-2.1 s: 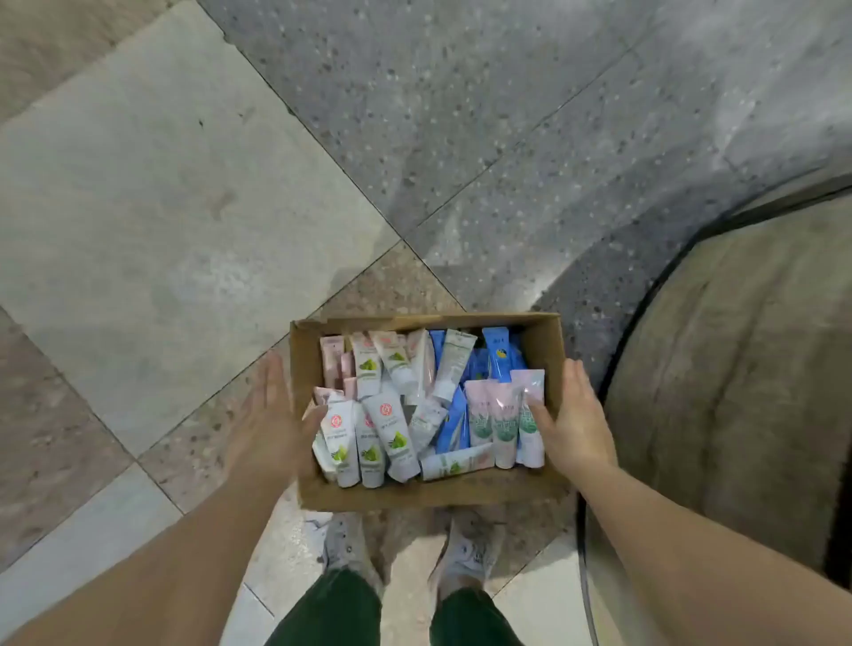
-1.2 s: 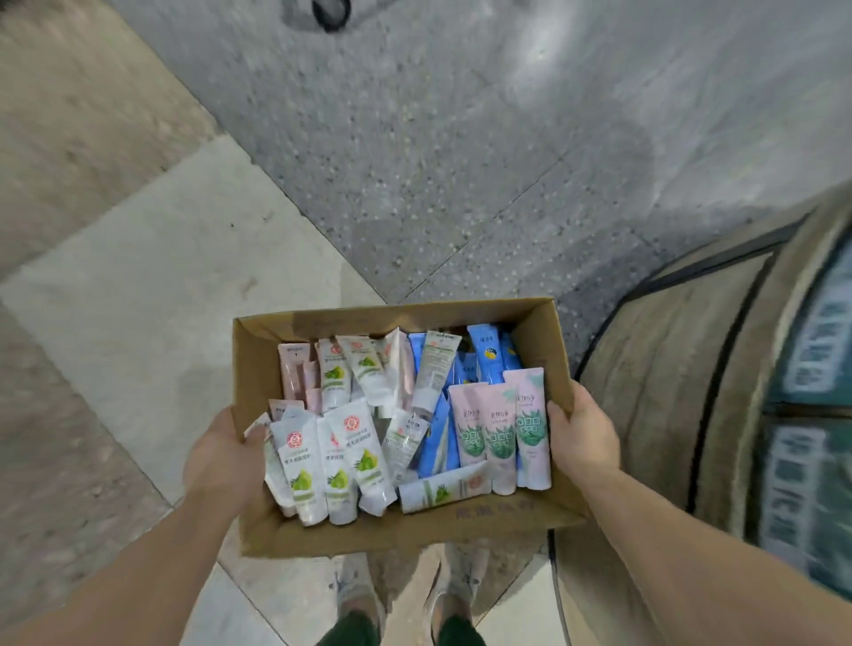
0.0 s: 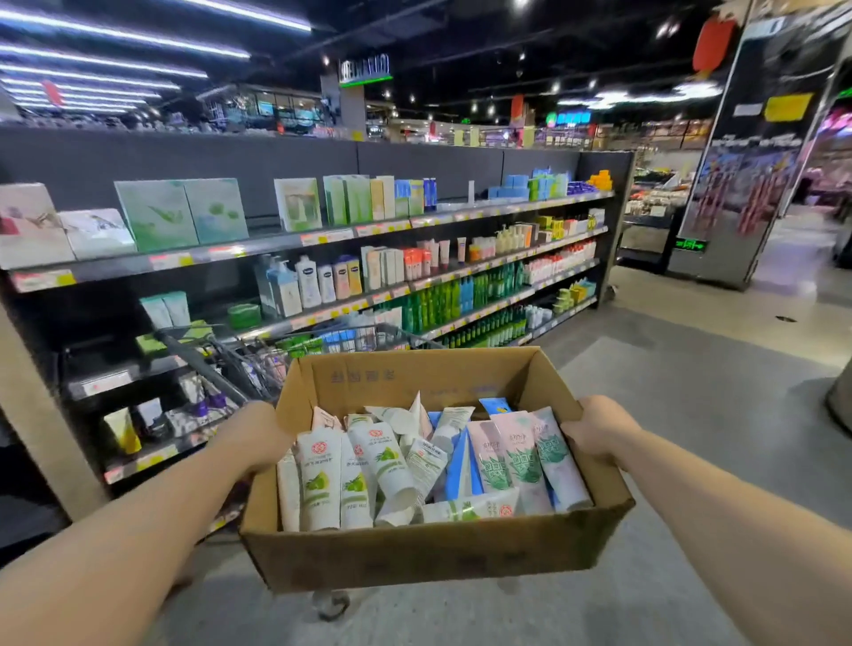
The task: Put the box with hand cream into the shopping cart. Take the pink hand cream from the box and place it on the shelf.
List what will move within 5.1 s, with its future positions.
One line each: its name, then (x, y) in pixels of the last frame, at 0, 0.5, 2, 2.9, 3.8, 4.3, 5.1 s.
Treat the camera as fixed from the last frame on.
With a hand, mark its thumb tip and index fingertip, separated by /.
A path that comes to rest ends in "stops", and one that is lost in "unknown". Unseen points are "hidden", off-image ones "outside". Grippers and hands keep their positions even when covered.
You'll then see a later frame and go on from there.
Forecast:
cardboard box of hand cream: (429, 466) (407, 316) (377, 402) (376, 408) (376, 408) (376, 408) hidden
pink hand cream tube: (487, 459) (487, 459) (487, 459) (487, 459) (369, 380) (369, 330) (496, 226)
pink hand cream tube: (522, 459) (522, 459) (522, 459) (522, 459) (396, 386) (383, 322) (507, 225)
left hand: (292, 423)/(275, 452) (329, 291)/(324, 297) (335, 407)/(328, 409) (374, 371)/(355, 374) (385, 381)/(382, 382) (387, 335)/(383, 337) (504, 232)/(502, 231)
right hand: (558, 416)/(565, 427) (486, 290)/(491, 300) (406, 359)/(408, 362) (392, 373)/(387, 372) (387, 383)/(384, 381) (378, 318)/(380, 316) (504, 229)/(501, 230)

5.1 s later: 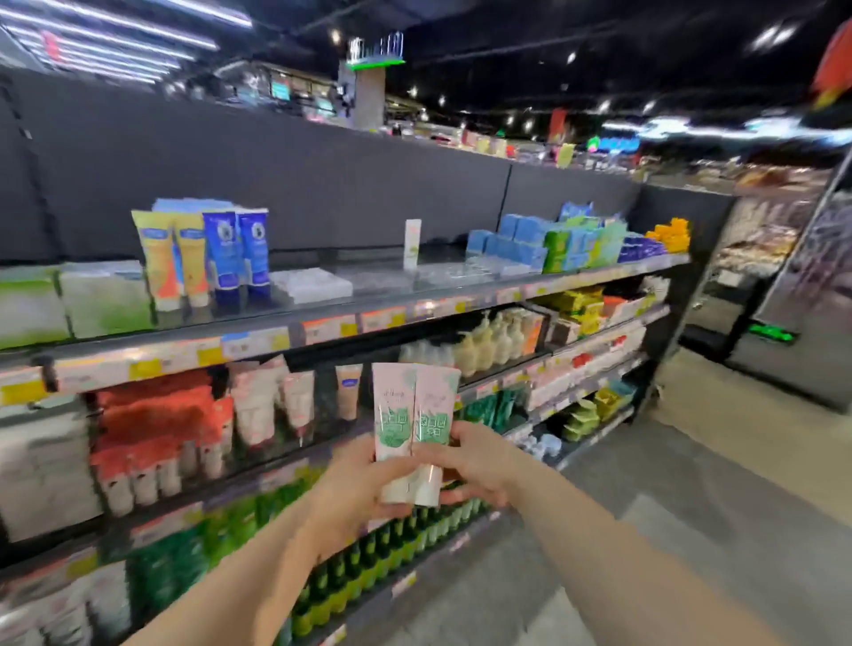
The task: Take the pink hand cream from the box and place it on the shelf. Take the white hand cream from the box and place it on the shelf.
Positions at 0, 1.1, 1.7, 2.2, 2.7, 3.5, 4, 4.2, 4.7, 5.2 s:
pink hand cream tube: (393, 426) (490, 237) (492, 238) (492, 233) (496, 240) (503, 238) stops
pink hand cream tube: (433, 429) (543, 228) (527, 230) (518, 239) stops
left hand: (414, 463)/(415, 443) (506, 251)/(498, 241) (508, 251)/(495, 240) (505, 247)/(495, 235) (507, 257)/(495, 247) (509, 251)/(491, 237) (474, 278)/(451, 266) (389, 353)/(343, 349) outside unknown
right hand: (413, 452)/(409, 439) (534, 240)/(538, 230) (521, 243)/(525, 236) (517, 249)/(521, 233) (518, 250)/(517, 239) (525, 248)/(527, 238) (485, 268)/(479, 252) (393, 342)/(378, 316) outside outside

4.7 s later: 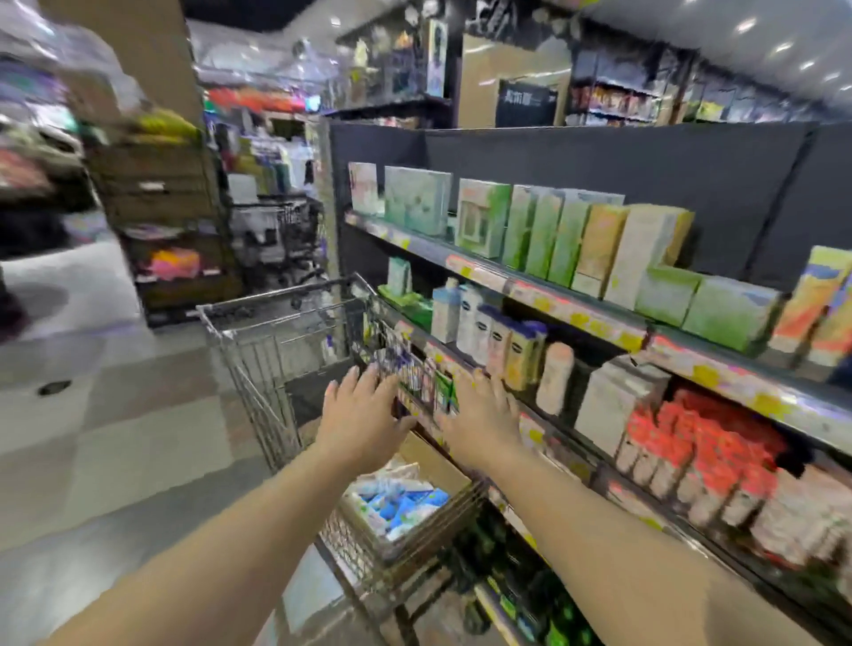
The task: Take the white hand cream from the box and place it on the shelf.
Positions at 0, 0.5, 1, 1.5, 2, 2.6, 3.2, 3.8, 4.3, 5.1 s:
pink hand cream tube: hidden (410, 524) (410, 524) (410, 524) (408, 490) (431, 479) (439, 439) (758, 505) hidden hidden
white hand cream tube: hidden (360, 516) (360, 516) (360, 516) (360, 516) (366, 525) (415, 444) (713, 484) hidden hidden
left hand: (417, 408)/(397, 364) (393, 380)/(379, 352) (404, 421)/(406, 404) (398, 522)/(398, 510) (403, 506)/(399, 500) (361, 503)/(365, 506) (404, 443)/(401, 443) (692, 512)/(709, 497) unknown
right hand: (437, 407)/(457, 366) (437, 378)/(449, 356) (434, 422)/(454, 413) (427, 486)/(440, 474) (419, 482)/(438, 474) (417, 478)/(425, 485) (424, 436)/(435, 445) (702, 486)/(732, 508) unknown

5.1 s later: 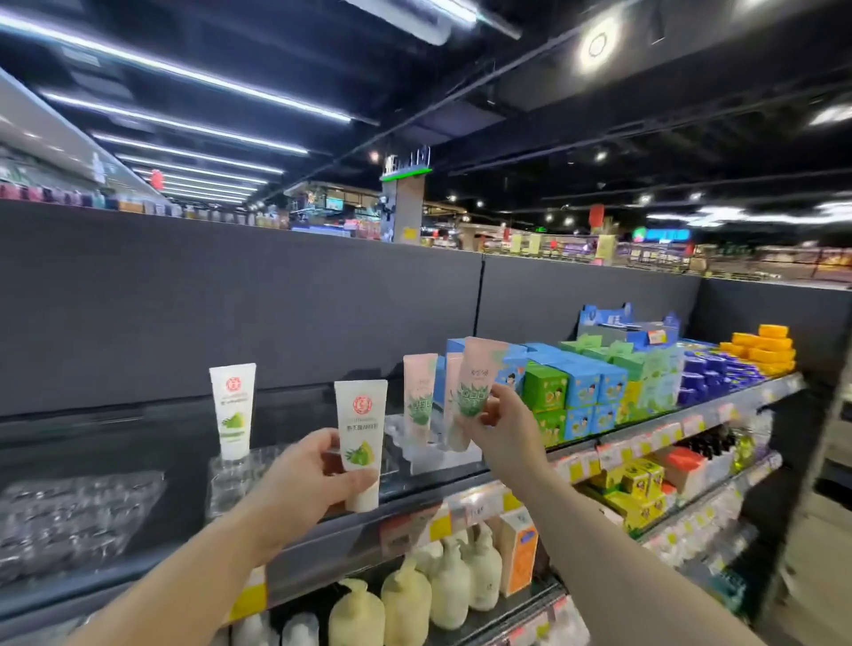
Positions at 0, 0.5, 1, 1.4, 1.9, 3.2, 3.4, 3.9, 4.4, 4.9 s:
pink hand cream tube: (473, 392) (456, 395) (447, 402) (451, 401) (451, 401) (451, 401) (451, 401) (451, 401) hidden hidden
white hand cream tube: (361, 441) (379, 441) (367, 446) (323, 426) (258, 405) (233, 425) (233, 425) (233, 425) hidden hidden
left hand: (373, 473)/(364, 443) (388, 474)/(377, 442) (378, 480)/(368, 449) (324, 468)/(323, 433) (236, 511)/(234, 490) (231, 504)/(233, 501) (233, 496)/(224, 474) outside unknown
right hand: (456, 420)/(465, 399) (446, 421)/(452, 395) (447, 425)/(461, 396) (305, 450)/(317, 439) (241, 420)/(252, 410) (262, 437)/(281, 413) (270, 446)/(285, 418) (8, 586)/(40, 526) unknown

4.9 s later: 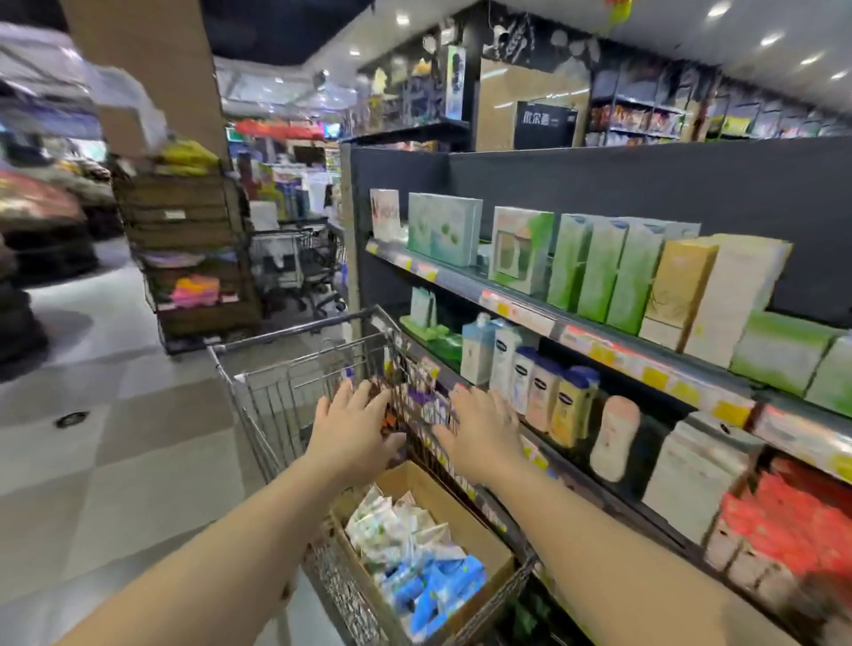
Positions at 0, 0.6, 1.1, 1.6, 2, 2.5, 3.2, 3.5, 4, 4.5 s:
white hand cream tube: hidden hidden (393, 512) (393, 512) (395, 509) (425, 510) (423, 515) (465, 484) outside hidden
white hand cream tube: hidden hidden hidden hidden hidden (383, 513) (395, 499) (452, 455) (739, 569) hidden
left hand: (407, 426)/(389, 381) (434, 398)/(428, 371) (412, 461)/(419, 445) (381, 529)/(384, 518) (391, 532)/(384, 520) (377, 527)/(374, 518) (393, 509)/(391, 508) (451, 459)/(452, 459) (713, 610)/(732, 593) unknown
right hand: (434, 421)/(451, 386) (457, 403)/(473, 386) (445, 477)/(467, 476) (423, 536)/(443, 537) (417, 535)/(436, 539) (415, 511)/(420, 521) (414, 518)/(422, 527) (455, 486)/(461, 494) (764, 635)/outside unknown

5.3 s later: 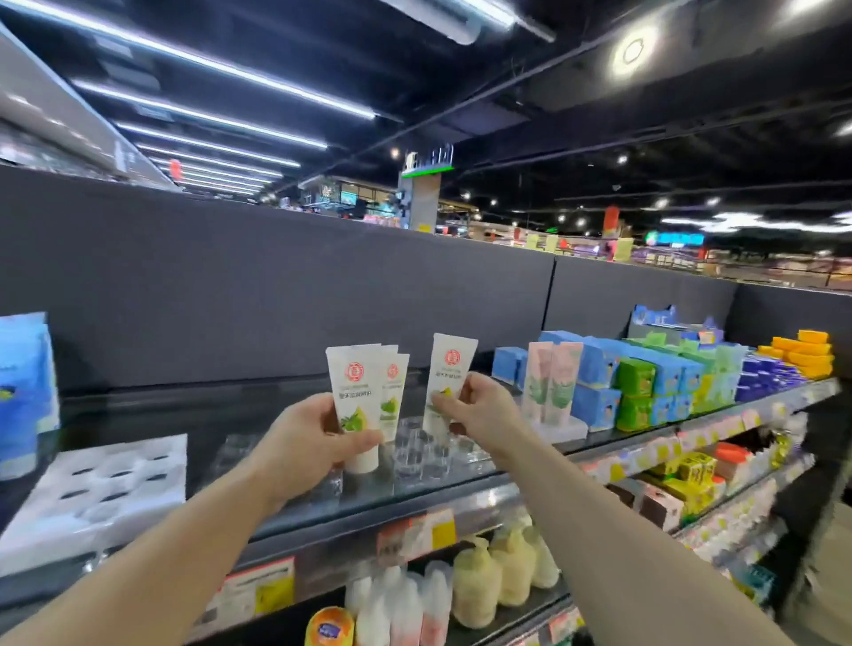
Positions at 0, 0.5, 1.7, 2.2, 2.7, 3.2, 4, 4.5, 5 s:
white hand cream tube: (446, 382) (413, 385) (406, 394) (454, 374) (433, 385) (432, 391) hidden hidden hidden
white hand cream tube: (355, 405) (372, 407) (384, 411) (420, 387) (413, 394) (413, 394) (413, 394) hidden hidden
left hand: (379, 431)/(373, 410) (409, 423)/(401, 401) (419, 429)/(405, 403) (461, 420)/(443, 387) (437, 443)/(418, 429) (438, 442)/(415, 424) unknown
right hand: (431, 395)/(437, 389) (410, 397)/(408, 386) (406, 409)/(400, 396) (444, 388)/(444, 379) (430, 397)/(432, 373) (426, 406)/(430, 384) outside unknown

